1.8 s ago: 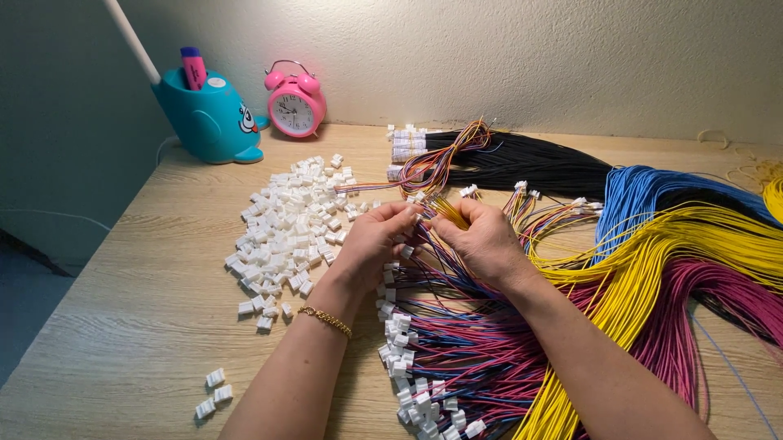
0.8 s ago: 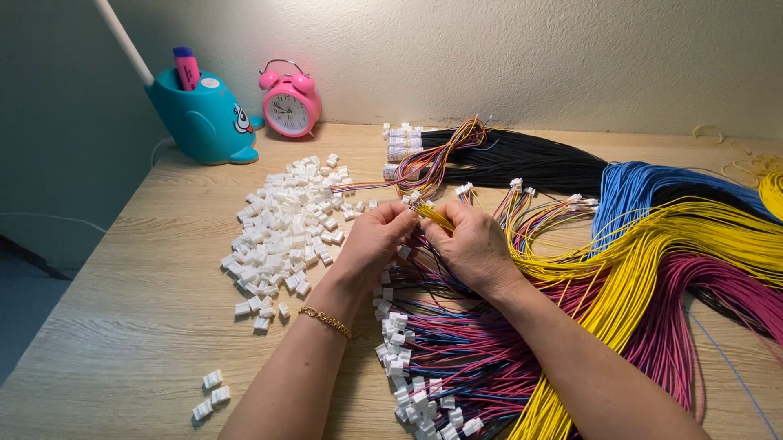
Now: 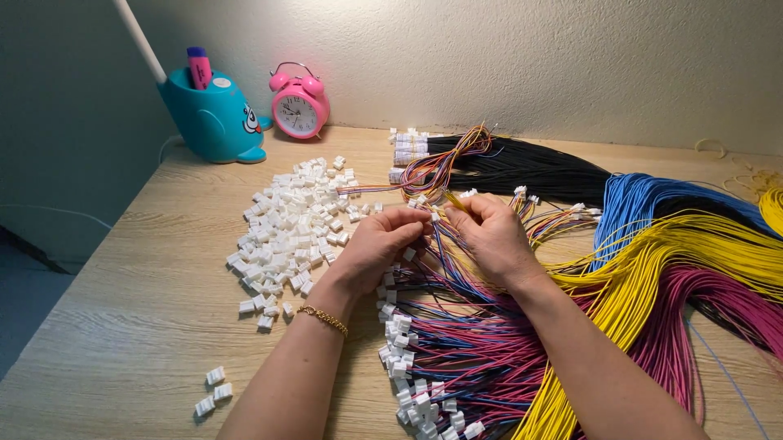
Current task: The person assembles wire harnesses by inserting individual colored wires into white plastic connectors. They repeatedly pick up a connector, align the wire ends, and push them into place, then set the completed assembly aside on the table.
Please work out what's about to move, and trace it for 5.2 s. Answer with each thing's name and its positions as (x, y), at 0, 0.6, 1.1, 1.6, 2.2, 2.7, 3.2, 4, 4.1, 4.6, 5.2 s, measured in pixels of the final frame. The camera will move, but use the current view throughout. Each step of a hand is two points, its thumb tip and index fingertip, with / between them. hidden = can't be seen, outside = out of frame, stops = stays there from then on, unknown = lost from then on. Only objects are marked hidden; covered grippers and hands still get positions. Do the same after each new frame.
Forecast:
bunch of yellow wires: (455, 202) (437, 216) (436, 215) (445, 218) (446, 225) (444, 225) (445, 226) (441, 228) (442, 229) (439, 220) (442, 213)
right hand: (447, 210)/(448, 210) (431, 226)/(434, 231) (433, 227)/(436, 234) (432, 231)/(436, 226) (438, 236)/(438, 234) (435, 237)/(434, 233) (436, 235)/(437, 235) (435, 235)/(438, 236) (434, 235)/(439, 236) (435, 227)/(430, 226) (437, 220)/(435, 215)

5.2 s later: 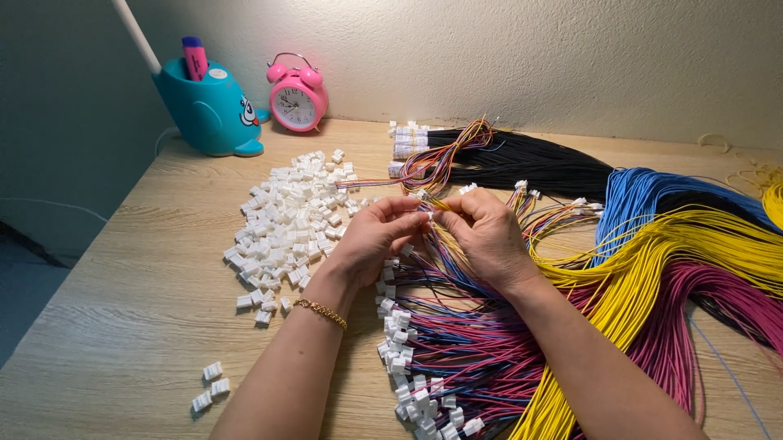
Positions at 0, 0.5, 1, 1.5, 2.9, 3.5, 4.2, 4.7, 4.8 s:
bunch of yellow wires: (443, 207) (440, 206) (439, 210) (444, 207) (450, 217) (444, 218) (437, 223) stops
left hand: (424, 215)/(420, 202) (426, 215)/(427, 203) (423, 210)/(423, 205) (423, 212)/(424, 211) (417, 219)/(419, 202) (420, 223)/(421, 206) (425, 218)/(425, 204) (412, 254)/(425, 245) (415, 255)/(429, 243)
right hand: (437, 214)/(436, 208) (434, 215)/(431, 217) (439, 221)/(434, 224) (438, 215)/(440, 220) (437, 229)/(439, 230) (434, 225)/(436, 228) (431, 233)/(427, 242) (433, 229)/(429, 236) (433, 229)/(430, 236)

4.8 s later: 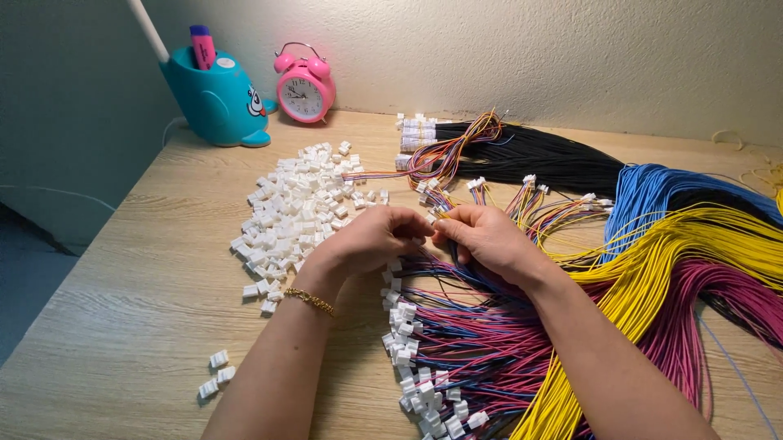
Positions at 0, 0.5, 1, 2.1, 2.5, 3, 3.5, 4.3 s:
bunch of yellow wires: (443, 214) (443, 214) (446, 213) (454, 218) (450, 219) (439, 220) (464, 202) (474, 197)
white connector with wires: hidden (432, 222) (431, 217) (428, 219) (430, 215) (437, 211) (453, 205) (477, 187)
left hand: (421, 248)/(435, 237) (430, 227)/(434, 216) (428, 219)/(432, 213) (424, 220)/(427, 205) (432, 219)/(429, 206) (430, 214)/(432, 202) (416, 232)/(414, 227) (420, 213)/(428, 206)
right hand: (440, 223)/(436, 230) (437, 226)/(435, 229) (439, 228)/(440, 231) (436, 229)/(437, 226) (437, 227)/(435, 226) (434, 232)/(433, 237) (460, 214)/(456, 217) (474, 205)/(472, 203)

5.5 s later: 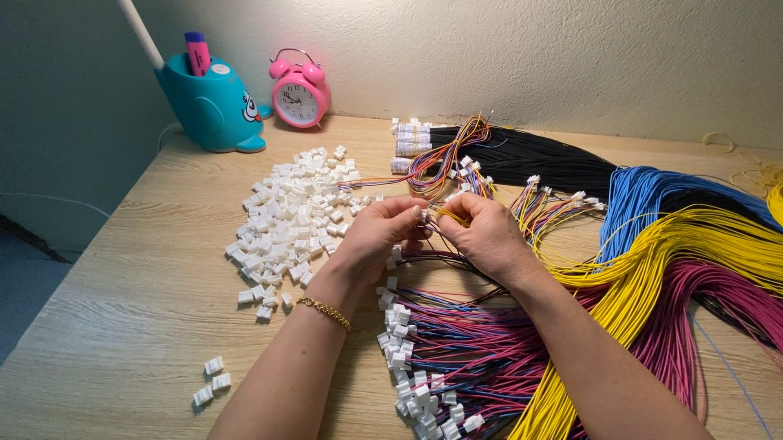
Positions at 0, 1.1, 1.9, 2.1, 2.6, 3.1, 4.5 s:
white connector with wires: (426, 214) (430, 212) (439, 205) (437, 205) (437, 206) hidden hidden

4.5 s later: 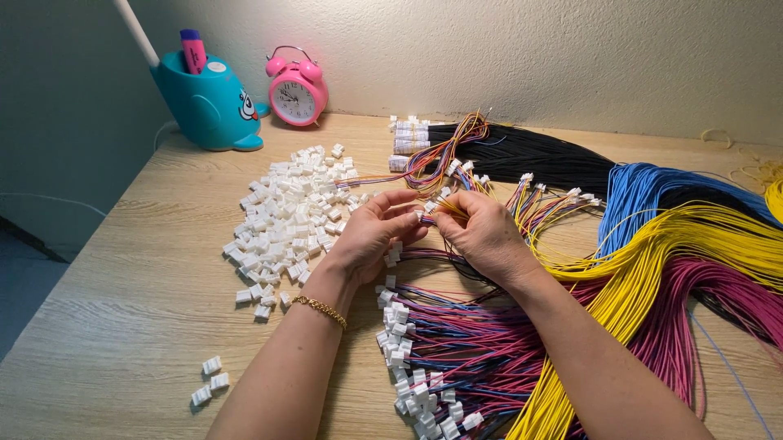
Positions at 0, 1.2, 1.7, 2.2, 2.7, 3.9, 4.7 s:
white connector with wires: (420, 215) (424, 217) (429, 209) (428, 209) (438, 207) hidden hidden
right hand: (438, 216)/(439, 214) (433, 217)/(435, 216) (438, 213)/(440, 213) (436, 218)/(436, 234) (441, 212)/(436, 222) stops

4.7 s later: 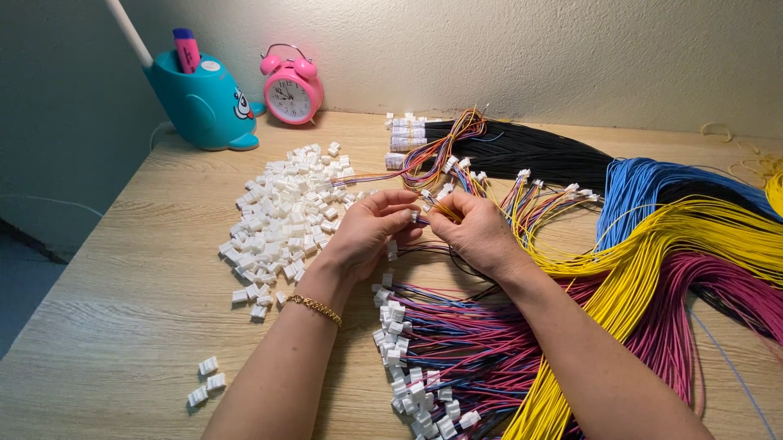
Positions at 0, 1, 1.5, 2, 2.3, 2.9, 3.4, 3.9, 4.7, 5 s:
bunch of yellow wires: (443, 211) (443, 210) (439, 212) (416, 221) (419, 232) (438, 211) (432, 210) (437, 206) (444, 210) (442, 210)
white connector with wires: (415, 215) (415, 217) (419, 215) (415, 207) (418, 205) (424, 202) hidden hidden hidden hidden
white connector with wires: (391, 248) (391, 248) (391, 248) (391, 248) (391, 248) (418, 215) stops
left hand: (413, 213)/(415, 194) (413, 214)/(412, 193) (422, 212)/(414, 197) (409, 201)/(407, 189) (402, 201)/(404, 186) (414, 204)/(418, 194) (422, 207)/(423, 196) (420, 205)/(424, 198) stops
right hand: (433, 221)/(432, 218) (431, 220)/(431, 218) (427, 220)/(428, 220) (410, 230)/(405, 226) (416, 248)/(416, 243) (430, 218)/(430, 221) (426, 216)/(424, 217) (431, 205)/(430, 208) (432, 219)/(432, 218) (432, 219)/(432, 219)

